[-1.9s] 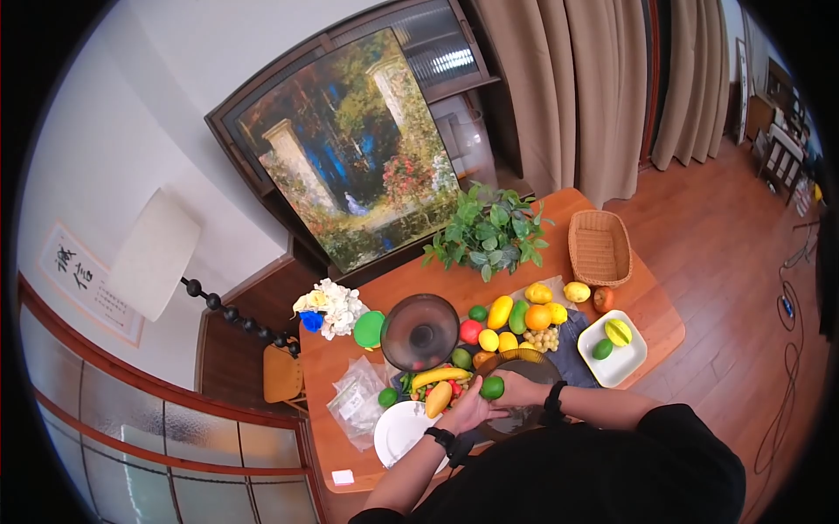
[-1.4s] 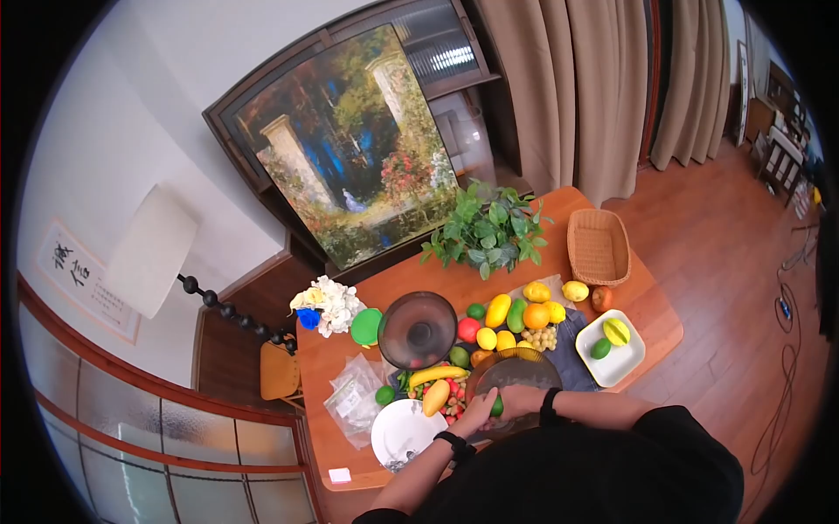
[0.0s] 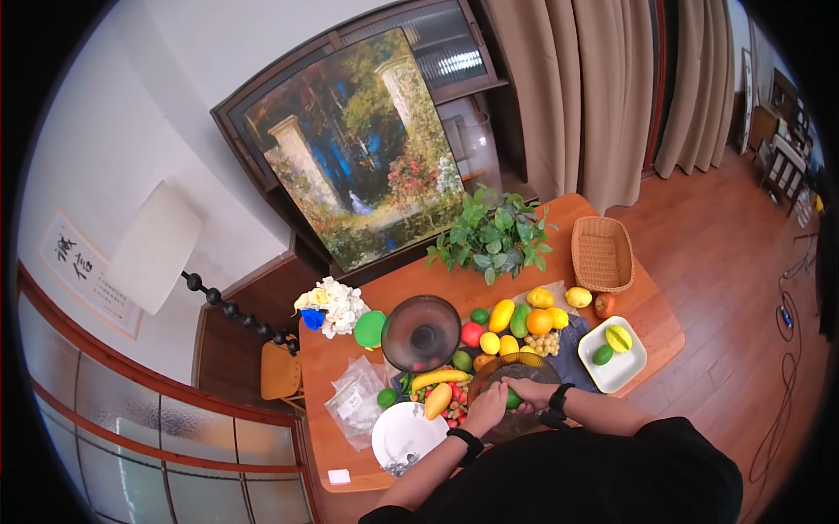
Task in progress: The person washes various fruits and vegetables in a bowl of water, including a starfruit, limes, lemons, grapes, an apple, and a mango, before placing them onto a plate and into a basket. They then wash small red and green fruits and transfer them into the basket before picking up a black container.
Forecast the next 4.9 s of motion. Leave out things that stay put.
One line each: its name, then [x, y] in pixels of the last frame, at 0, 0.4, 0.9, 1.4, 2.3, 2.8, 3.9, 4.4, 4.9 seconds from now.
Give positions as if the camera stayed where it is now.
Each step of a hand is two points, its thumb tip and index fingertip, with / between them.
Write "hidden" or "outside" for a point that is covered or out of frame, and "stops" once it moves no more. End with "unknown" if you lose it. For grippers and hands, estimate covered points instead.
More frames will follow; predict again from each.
green lime: [511, 397] [499, 392] [503, 387] [508, 381] [494, 385] [498, 391] [501, 402] [497, 393] [507, 406]
left hand: [505, 389]/[500, 390] [486, 377]/[497, 394] [492, 376]/[502, 391] [496, 373]/[507, 385] [481, 371]/[493, 384] [497, 379]/[493, 380] [494, 389]/[506, 404] [493, 385]/[488, 384] [505, 396]/[500, 394]
right hand: [501, 381]/[504, 401] [501, 383]/[506, 383] [511, 377]/[507, 393] [512, 371]/[509, 369] [492, 387]/[497, 377] [498, 377]/[498, 394] [500, 385]/[505, 389] [497, 386]/[502, 385] [495, 392]/[495, 411]

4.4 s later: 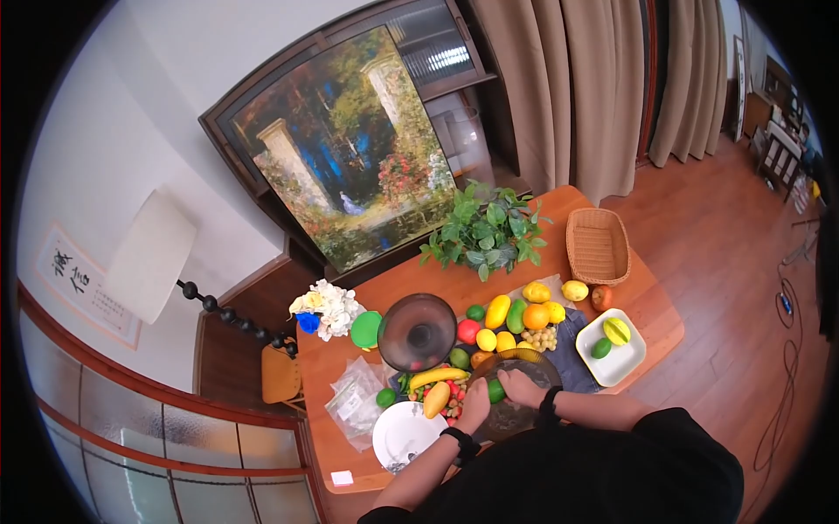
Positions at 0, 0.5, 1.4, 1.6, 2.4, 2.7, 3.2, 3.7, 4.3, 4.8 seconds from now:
green lime: [494, 390] [504, 404] [499, 395] [492, 399] [492, 391] [492, 383] [497, 391] [492, 395] [493, 405] [493, 403]
left hand: [490, 383]/[485, 382] [503, 394]/[497, 392] [496, 387]/[490, 387] [484, 383]/[493, 397] [481, 378]/[495, 392] [478, 374]/[497, 388] [489, 381]/[505, 397] [499, 389]/[501, 394] [486, 387]/[488, 398] [486, 387]/[489, 399]
right hand: [494, 383]/[499, 382] [493, 390]/[493, 409] [492, 386]/[494, 394] [491, 389]/[495, 389] [498, 372]/[497, 380] [499, 368]/[495, 378] [496, 372]/[496, 394] [498, 379]/[499, 393] [491, 420]/[490, 398] [500, 410]/[504, 402]

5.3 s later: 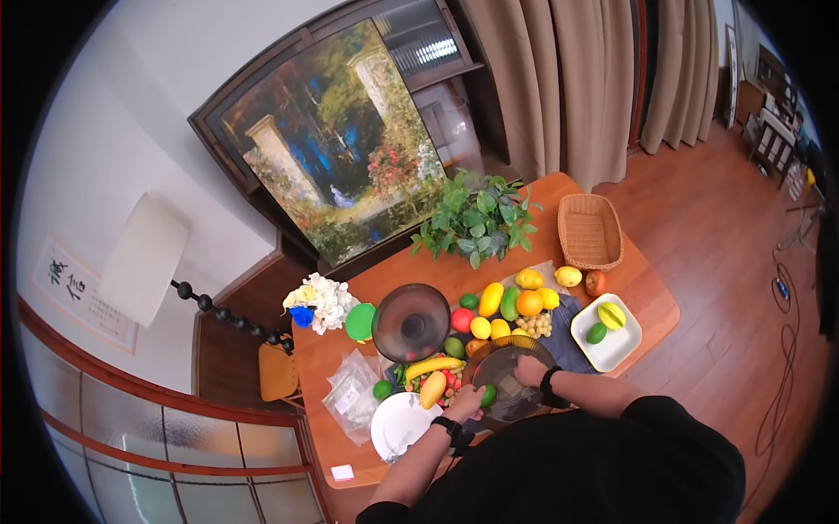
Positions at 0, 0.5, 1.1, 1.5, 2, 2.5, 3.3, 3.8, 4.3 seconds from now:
green lime: [486, 396] [497, 385] [495, 386] [508, 363] [588, 315] [589, 324] stops
orange: [530, 303] [530, 303] [530, 303] [530, 303] [530, 303] [530, 303] [526, 301] [498, 387] [493, 398]
left hand: [482, 383]/[481, 393] [486, 370]/[494, 383] [480, 369]/[484, 385] [479, 375]/[480, 381] [478, 387]/[473, 381] [478, 392]/[472, 386] [480, 392]/[474, 382] [491, 375]/[498, 381] [485, 385]/[491, 385]
right hand: [516, 370]/[518, 368] [493, 369]/[496, 377] [500, 405]/[507, 399] [514, 378]/[515, 356] [597, 322]/[590, 304] [595, 321]/[588, 304] [529, 311]/[524, 288] [496, 397]/[497, 374] [506, 373]/[503, 380]

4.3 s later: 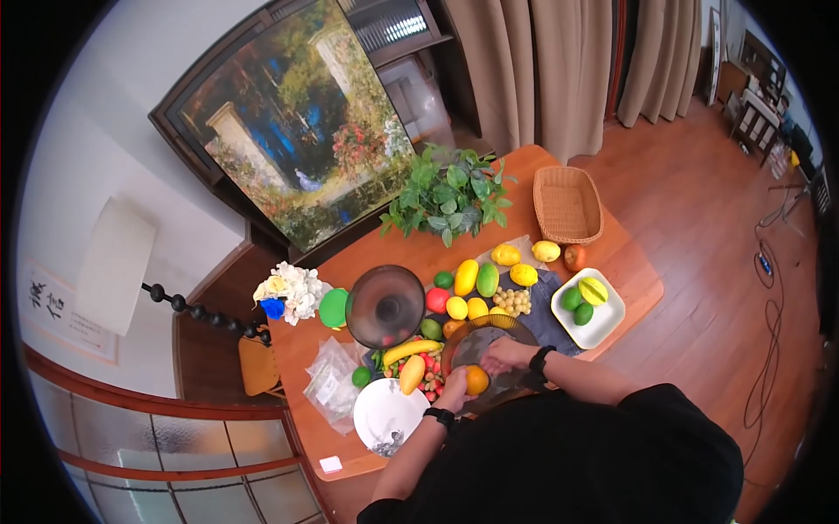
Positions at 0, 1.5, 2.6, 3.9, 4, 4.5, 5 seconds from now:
orange: [475, 380] [486, 371] [479, 355] [467, 354] [463, 353] [467, 372] [478, 377]
left hand: [465, 368]/[472, 367] [475, 360]/[476, 356] [472, 348]/[470, 354] [455, 346]/[469, 347] [450, 344]/[468, 347] [465, 360]/[466, 363] [479, 366]/[477, 373]
right hand: [486, 355]/[483, 361] [469, 358]/[478, 386] [484, 334]/[475, 357] [465, 340]/[478, 345] [467, 342]/[478, 346] [488, 345]/[494, 355] [479, 370]/[484, 373]

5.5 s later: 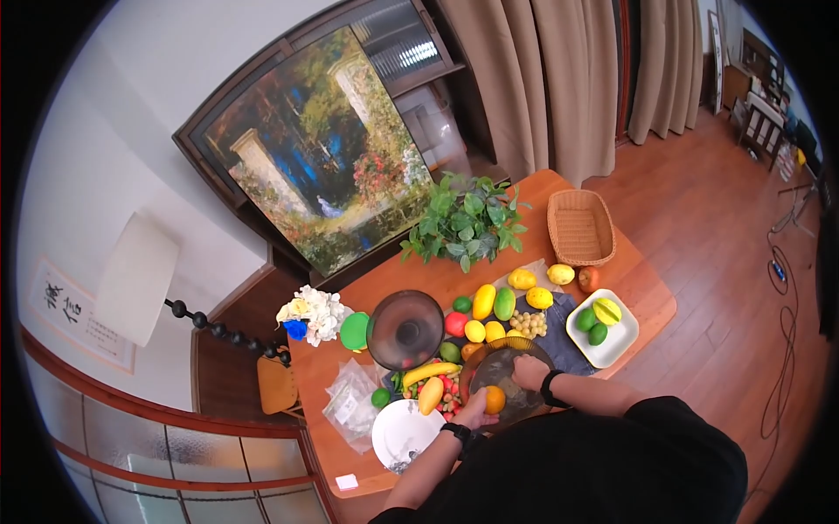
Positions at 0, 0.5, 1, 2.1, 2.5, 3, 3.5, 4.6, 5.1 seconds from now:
left hand: [487, 387]/[492, 394] [485, 379]/[502, 389] [475, 370]/[491, 382] [482, 381]/[501, 390] [497, 385]/[488, 383] [476, 371]/[494, 386] [492, 381]/[484, 380] [478, 376]/[491, 384] [479, 382]/[490, 390]
right hand: [516, 369]/[515, 363] [488, 377]/[497, 382] [483, 374]/[486, 369] [487, 385]/[487, 382] [486, 379]/[486, 404] [487, 380]/[487, 377] [484, 374]/[488, 401] [484, 377]/[489, 381] [508, 369]/[522, 368]

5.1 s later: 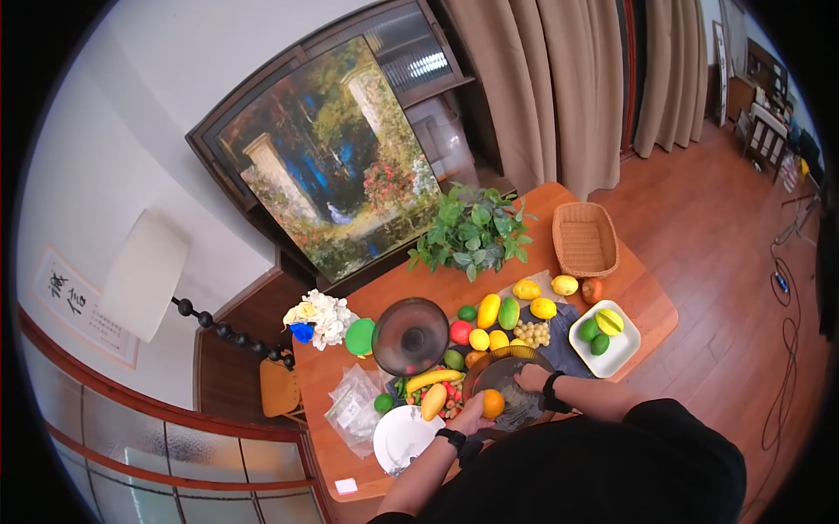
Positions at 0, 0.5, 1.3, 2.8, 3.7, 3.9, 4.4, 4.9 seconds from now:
orange: [492, 403] [496, 401] [629, 334] [621, 346] stops
yellow lemon: [543, 308] [543, 308] [543, 308] [539, 306] [496, 402] [494, 406] [496, 401] [489, 393]
left hand: [482, 389]/[492, 398] [486, 385]/[506, 396] [474, 392]/[476, 393] [468, 401]/[470, 399] [489, 391]/[498, 393] [492, 400]/[493, 397] [486, 392]/[504, 400] [479, 383]/[478, 387]
right hand: [511, 377]/[525, 376] [488, 389]/[497, 390] [622, 337]/[635, 324] [548, 314]/[545, 294] [506, 403]/[495, 382] [509, 379]/[516, 372] [489, 390]/[492, 384] [487, 377]/[494, 380]

